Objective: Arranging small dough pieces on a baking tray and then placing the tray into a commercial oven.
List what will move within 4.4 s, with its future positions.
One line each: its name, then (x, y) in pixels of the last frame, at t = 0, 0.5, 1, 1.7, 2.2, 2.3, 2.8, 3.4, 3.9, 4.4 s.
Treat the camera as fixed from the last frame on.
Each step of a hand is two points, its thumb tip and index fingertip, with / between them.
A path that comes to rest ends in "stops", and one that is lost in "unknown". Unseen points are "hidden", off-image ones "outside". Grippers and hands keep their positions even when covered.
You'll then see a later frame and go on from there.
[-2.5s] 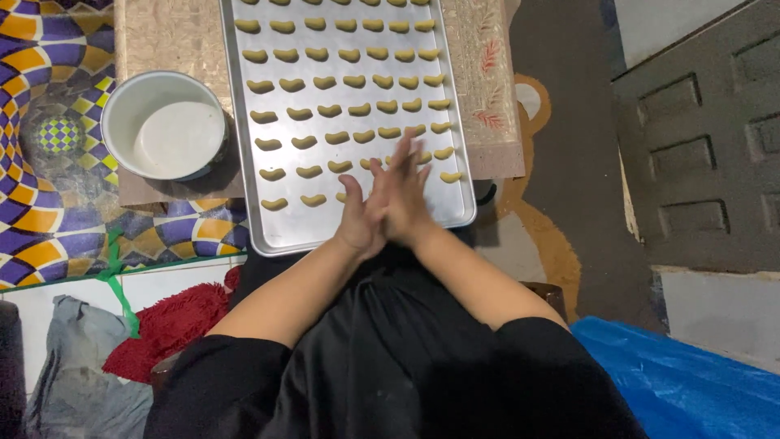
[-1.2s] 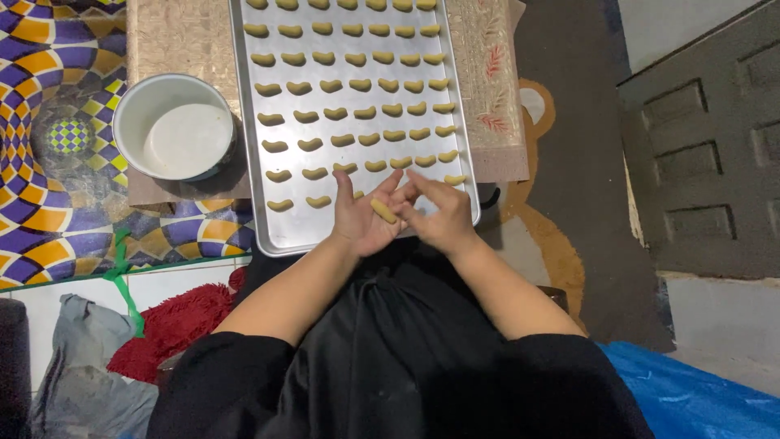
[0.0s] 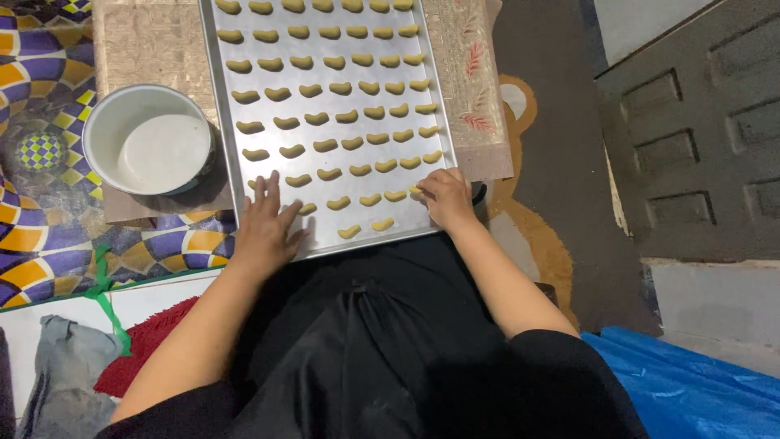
small yellow dough crescent: (409, 161) (409, 161) (409, 161) (409, 161) (409, 161) (405, 167) (385, 196) hidden hidden hidden
left hand: (306, 230)/(299, 203) (271, 242)/(263, 215) (278, 232)/(274, 216) (280, 233)/(277, 216) (279, 238)/(272, 212) (280, 235)/(273, 207) (341, 165)/(345, 158) (333, 176)/(400, 184) (333, 178)/(381, 168) (334, 182)/(394, 184)
right hand: (420, 194)/(417, 188) (420, 207)/(418, 195) (371, 215)/(366, 202) (320, 227)/(317, 208) (355, 205)/(357, 195) (385, 182)/(385, 178) (385, 205)/(385, 183) (367, 220)/(365, 163) (350, 264)/(371, 177) (368, 215)/(394, 157)

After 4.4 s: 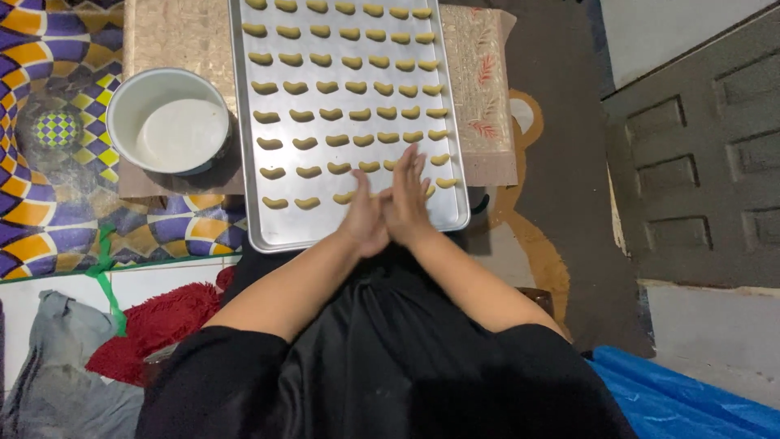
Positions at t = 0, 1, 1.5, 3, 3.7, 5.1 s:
left hand: (344, 166)/(402, 177) (357, 166)/(412, 179) (355, 160)/(414, 174) (349, 160)/(408, 167) (347, 162)/(415, 178) (350, 163)/(395, 154)
right hand: (373, 206)/(404, 151) (355, 255)/(366, 181) (371, 189)/(415, 140) (381, 198)/(406, 139) (371, 197)/(398, 141) (388, 175)/(432, 136)

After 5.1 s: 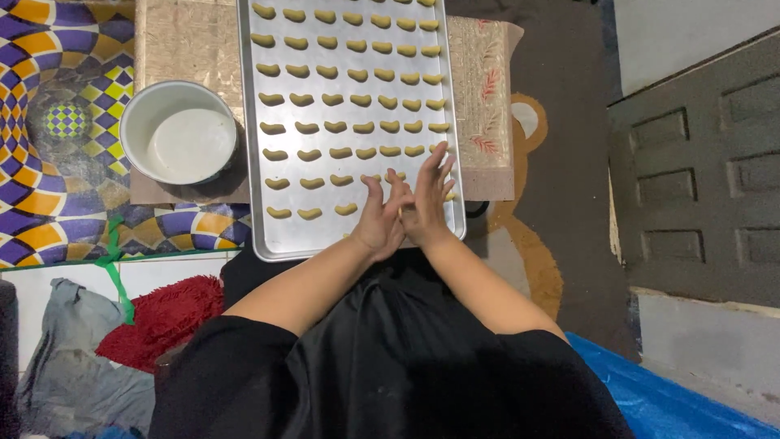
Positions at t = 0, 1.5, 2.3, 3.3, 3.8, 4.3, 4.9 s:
small yellow dough crescent: (401, 211) (386, 225) (414, 174) stops
left hand: (354, 176)/(399, 165) (367, 171)/(386, 173) (360, 168)/(354, 169) (372, 188)/(368, 170) (352, 161)/(390, 171) (329, 161)/(390, 170) (346, 186)/(374, 167)
right hand: (391, 186)/(437, 148) (392, 228)/(385, 225) (417, 178)/(414, 173) (395, 184)/(394, 174) (358, 202)/(358, 197) (358, 242)/(366, 176) (354, 240)/(379, 168)

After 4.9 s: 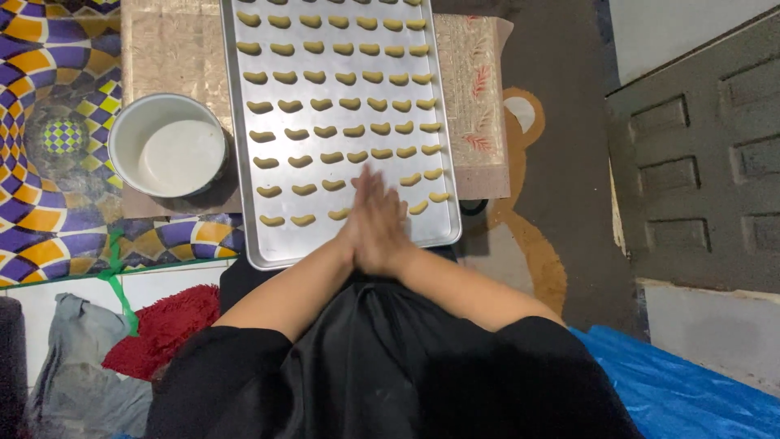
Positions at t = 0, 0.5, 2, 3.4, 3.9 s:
left hand: (336, 192)/(365, 172) (326, 170)/(389, 180) (333, 183)/(388, 167) (336, 175)/(399, 175) (333, 172)/(387, 167)
right hand: (346, 247)/(368, 174) (348, 246)/(368, 177) (360, 220)/(386, 171) (361, 212)/(408, 159) (379, 220)/(381, 205)

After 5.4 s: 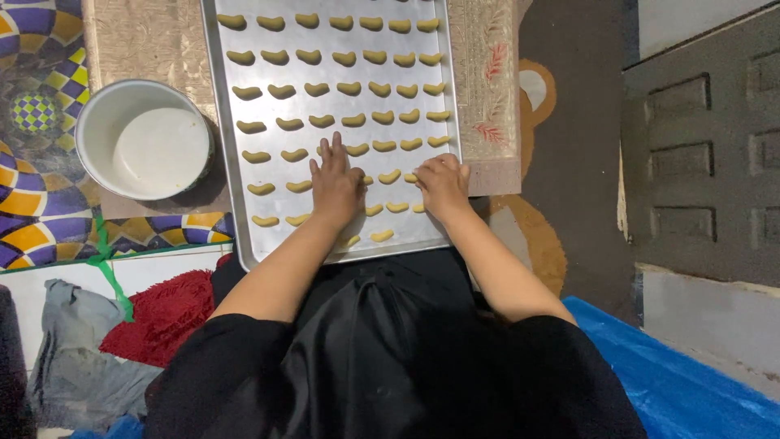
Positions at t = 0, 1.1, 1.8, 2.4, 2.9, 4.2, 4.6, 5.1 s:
small yellow dough crescent: (412, 178) hidden hidden hidden (391, 210) (418, 176) (412, 174) (411, 169)
left hand: (362, 192)/(359, 173) (325, 164)/(391, 166) (347, 177)/(392, 159) (350, 156)/(408, 155) (332, 166)/(399, 162) (380, 178)/(372, 176) (387, 190)/(378, 177) (388, 191)/(383, 169)
right hand: (415, 182)/(413, 173) (368, 257)/(370, 177) (369, 245)/(403, 163) (369, 223)/(409, 153) (390, 227)/(399, 203) (422, 179)/(419, 174) (425, 178)/(414, 169) (443, 196)/(442, 187)

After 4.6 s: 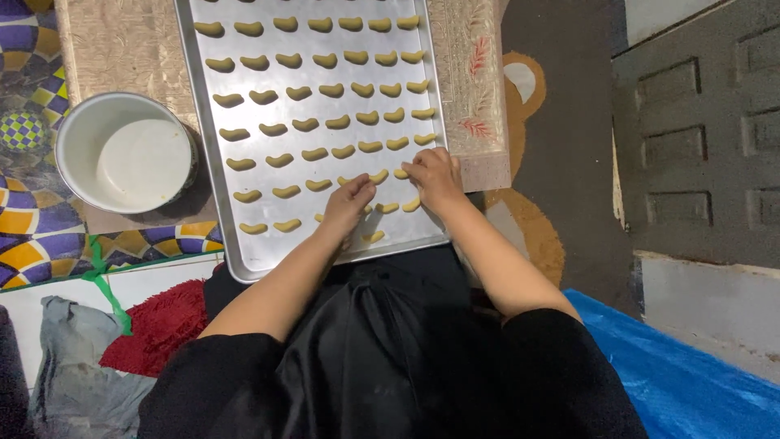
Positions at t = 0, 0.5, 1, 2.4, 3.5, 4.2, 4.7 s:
small yellow dough crescent: (411, 204) (411, 204) (411, 204) (402, 202) (395, 199) (406, 199) (406, 199)
left hand: (376, 190)/(368, 177) (378, 191)/(372, 169) (373, 184)/(373, 171) (325, 226)/(322, 204) (311, 220)/(306, 199) (260, 221)/(253, 211) (257, 228)/(252, 217)
right hand: (415, 176)/(403, 168) (433, 193)/(432, 185) (431, 186)/(432, 177) (405, 207)/(403, 196) (397, 210)/(397, 187) (338, 206)/(336, 200) (401, 205)/(403, 201)

